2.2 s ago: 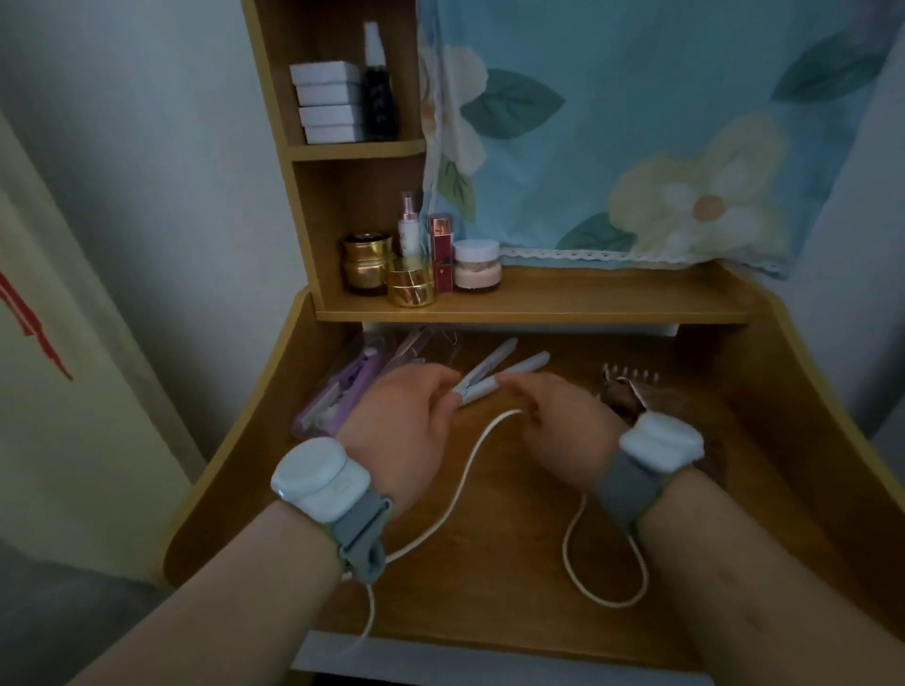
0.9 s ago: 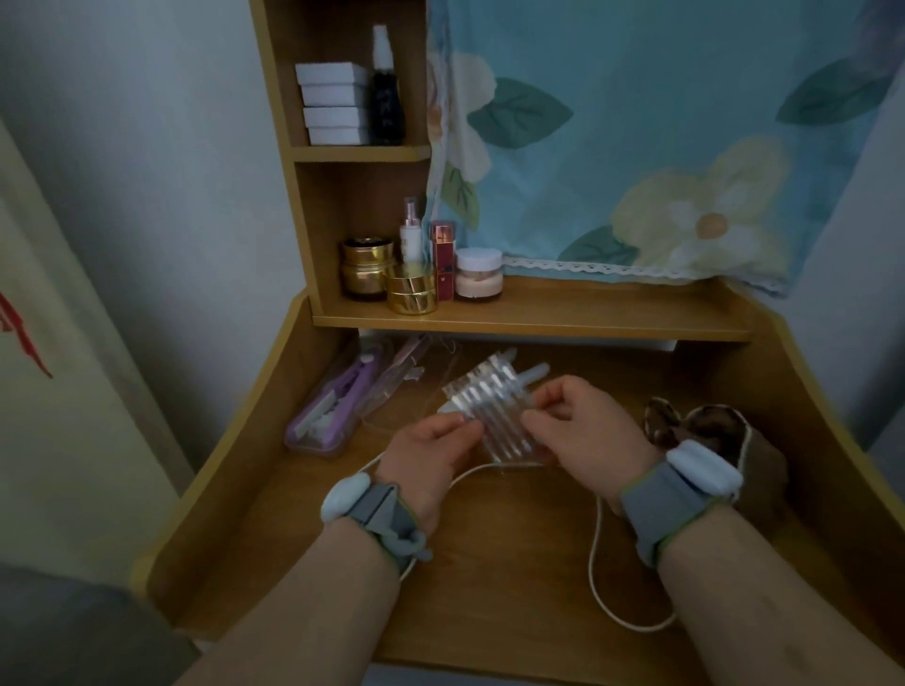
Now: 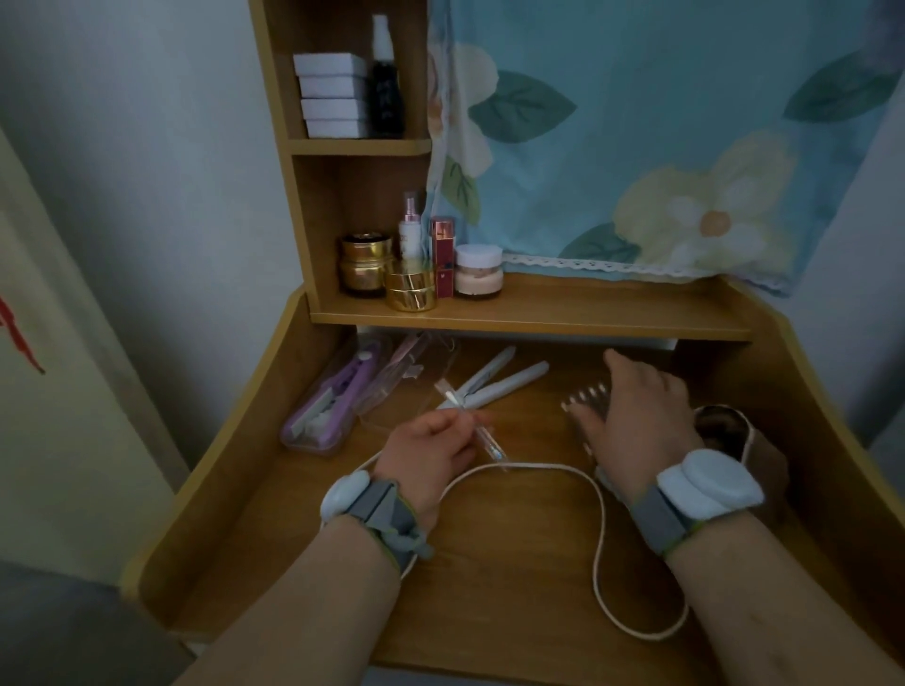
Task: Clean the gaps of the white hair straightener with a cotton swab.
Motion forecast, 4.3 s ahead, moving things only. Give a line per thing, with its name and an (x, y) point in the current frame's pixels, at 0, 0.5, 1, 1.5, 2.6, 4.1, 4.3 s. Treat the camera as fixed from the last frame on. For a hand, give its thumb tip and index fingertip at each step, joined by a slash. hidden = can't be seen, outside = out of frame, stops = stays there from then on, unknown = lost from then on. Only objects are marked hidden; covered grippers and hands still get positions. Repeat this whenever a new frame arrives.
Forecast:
clear pack of cotton swabs: (587, 407) (600, 424) stops
cotton swab: (472, 423) (464, 413) (481, 413) (481, 417) (512, 434) outside outside
clear swab wrapper: (472, 423) (464, 413) (481, 413) (481, 417) (506, 439) (75, 649) outside
left hand: (472, 419)/(491, 421) (447, 376)/(473, 393) (484, 406)/(507, 426) (480, 405)/(499, 412) (485, 435)/(489, 449) outside outside
right hand: (571, 399)/(605, 351) (468, 439)/(471, 467) (475, 433)/(473, 467) (478, 454)/(475, 439) (553, 399)/(540, 404) outside outside

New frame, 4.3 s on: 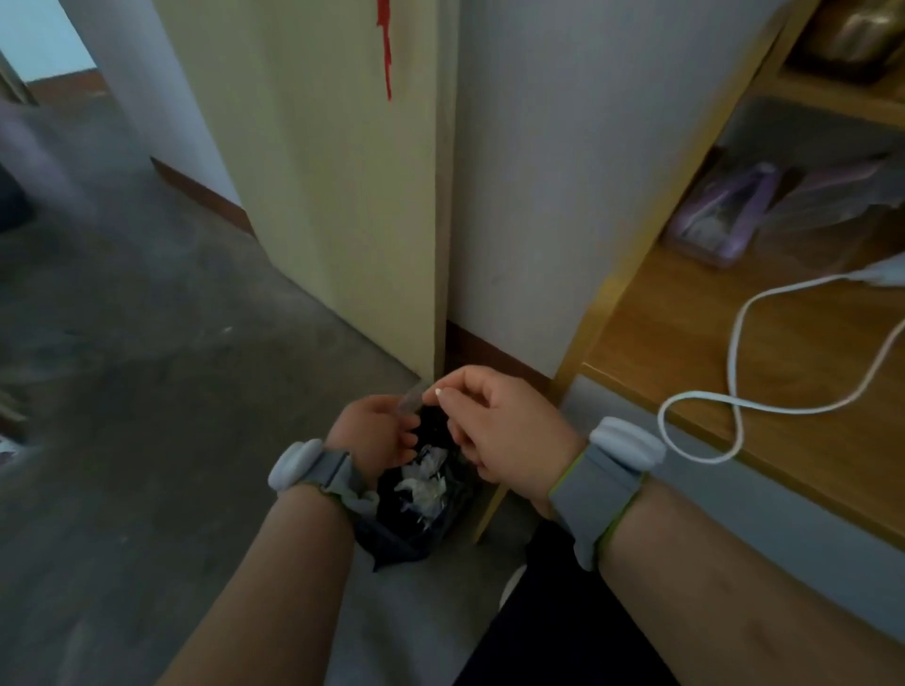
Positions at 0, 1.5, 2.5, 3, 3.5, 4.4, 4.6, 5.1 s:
white hair straightener: (888, 270) (888, 270) (888, 270) (888, 270) outside outside outside outside
cotton swab: (441, 397) (447, 471) outside outside outside outside outside outside
left hand: (397, 427)/(410, 411) (422, 456)/(427, 459) outside outside outside/(902, 302) outside outside outside
right hand: (439, 386)/(420, 402) (469, 480)/(441, 484) outside outside outside outside outside outside

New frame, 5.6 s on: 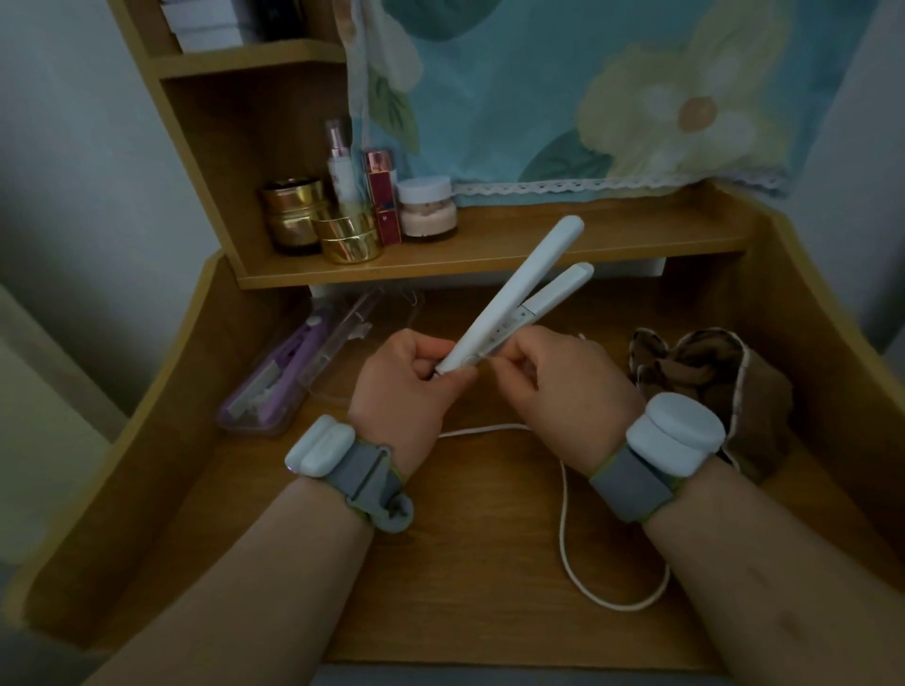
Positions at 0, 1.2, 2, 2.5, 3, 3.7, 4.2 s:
white hair straightener: (512, 303) (513, 302) (520, 316) (514, 319) (518, 321) (507, 312) (501, 319)
cotton swab: (488, 358) (486, 360) (510, 347) (503, 358) stops
left hand: (476, 360)/(457, 343) (474, 365)/(457, 348) (479, 373)/(461, 354) (474, 369)/(459, 352) (479, 375)/(462, 355) (477, 361)/(472, 331) (468, 354)/(459, 346)
right hand: (486, 354)/(494, 369) (490, 355)/(497, 363) (501, 347)/(509, 366) (502, 351)/(513, 371) (502, 347)/(512, 366) (492, 345)/(502, 362) (501, 349)/(502, 351)

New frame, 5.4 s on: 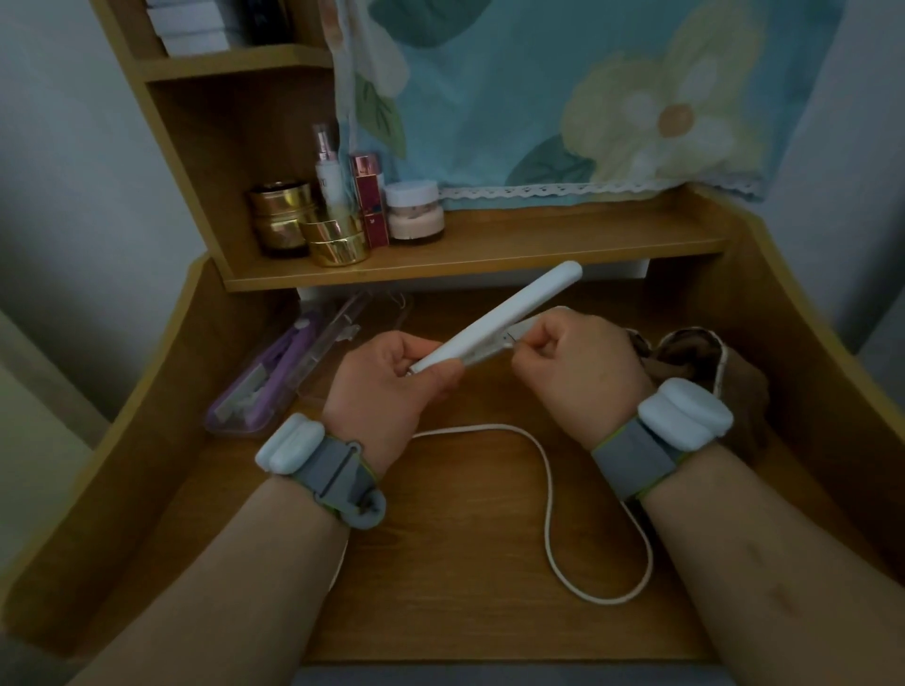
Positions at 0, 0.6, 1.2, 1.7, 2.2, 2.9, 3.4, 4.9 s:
cotton swab: (515, 341) (513, 331) (510, 330) (510, 334) (515, 342) (518, 329) (516, 334) (573, 301)
left hand: (460, 360)/(451, 349) (448, 359)/(443, 346) (444, 354)/(438, 343) (447, 357)/(443, 348) (453, 362)/(443, 350) (443, 353)/(437, 347) stops
right hand: (515, 336)/(519, 349) (516, 327)/(516, 335) (514, 324)/(514, 338) (516, 328)/(520, 339) (518, 337)/(519, 349) (529, 319)/(527, 334) (522, 326)/(522, 336) (580, 295)/(583, 302)

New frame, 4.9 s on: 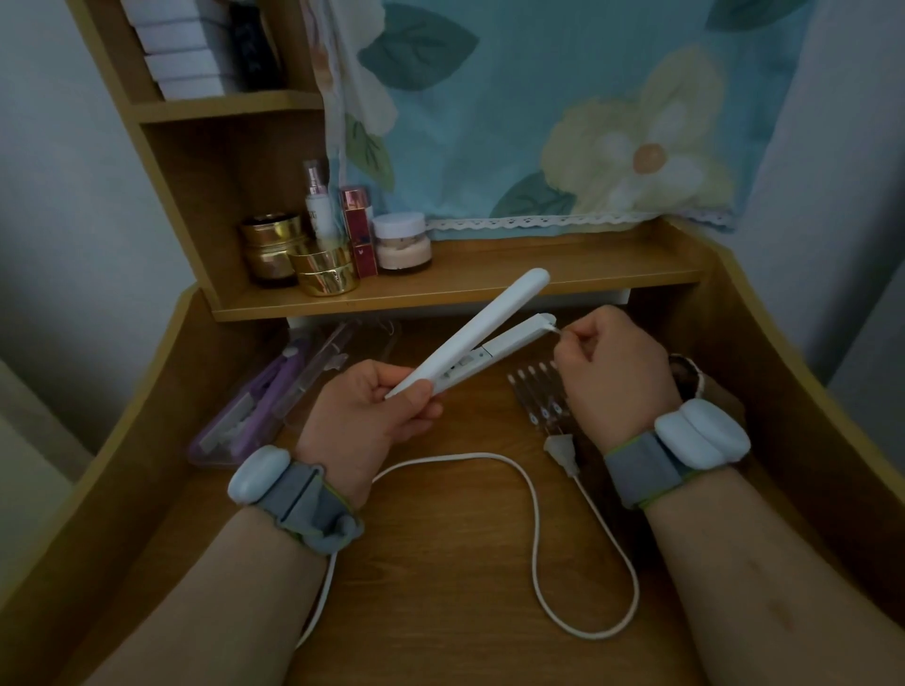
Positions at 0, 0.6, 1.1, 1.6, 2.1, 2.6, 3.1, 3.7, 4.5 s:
white hair straightener: (470, 345) (467, 344) (422, 188) (337, 299) (369, 311) (406, 367) (404, 390) (410, 437) (413, 442)
cotton swab: (554, 330) (559, 336) (458, 336) (455, 355) (493, 301) (500, 281) (461, 248) (486, 389) (477, 401)
left hand: (428, 381)/(425, 373) (424, 380)/(420, 370) (395, 285)/(395, 253) (361, 291)/(372, 269) (312, 300)/(289, 271) (389, 418)/(384, 359) (397, 395)/(386, 408) (399, 421)/(405, 418) (396, 419)/(406, 404)
right hand: (561, 324)/(564, 330) (571, 328)/(575, 333) (398, 373)/(416, 368) (440, 385)/(439, 384) (493, 323)/(492, 324) (499, 291)/(501, 302) (460, 253)/(470, 269) (495, 378)/(488, 383) (479, 389)/(473, 396)

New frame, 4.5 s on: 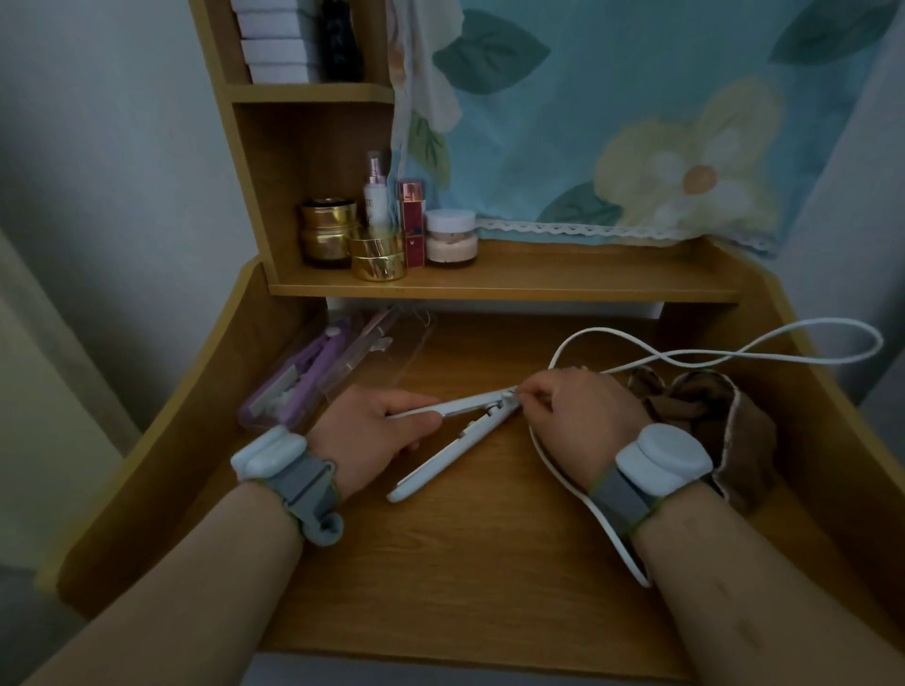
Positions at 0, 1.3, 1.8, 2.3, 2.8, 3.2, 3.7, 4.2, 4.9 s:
white hair straightener: (452, 427) (438, 404) (453, 414) (456, 417) (446, 417) (444, 419) (445, 421) stops
cotton swab: (515, 395) (506, 400) (502, 394) (550, 340) (533, 387) (497, 404) (494, 407) (513, 400) (507, 401)
left hand: (439, 403)/(447, 390) (429, 394)/(431, 370) (458, 436)/(437, 413) (454, 442)/(431, 411) (446, 446)/(422, 426) (446, 445)/(424, 425) (448, 445)/(421, 422) (450, 444)/(419, 417) (452, 449)/(422, 424)
right hand: (519, 384)/(510, 390) (511, 392)/(503, 393) (512, 386)/(501, 385) (549, 343)/(541, 353) (504, 389)/(517, 383) (498, 396)/(485, 392) (499, 398)/(493, 403) (519, 388)/(512, 389) (512, 393)/(512, 399)

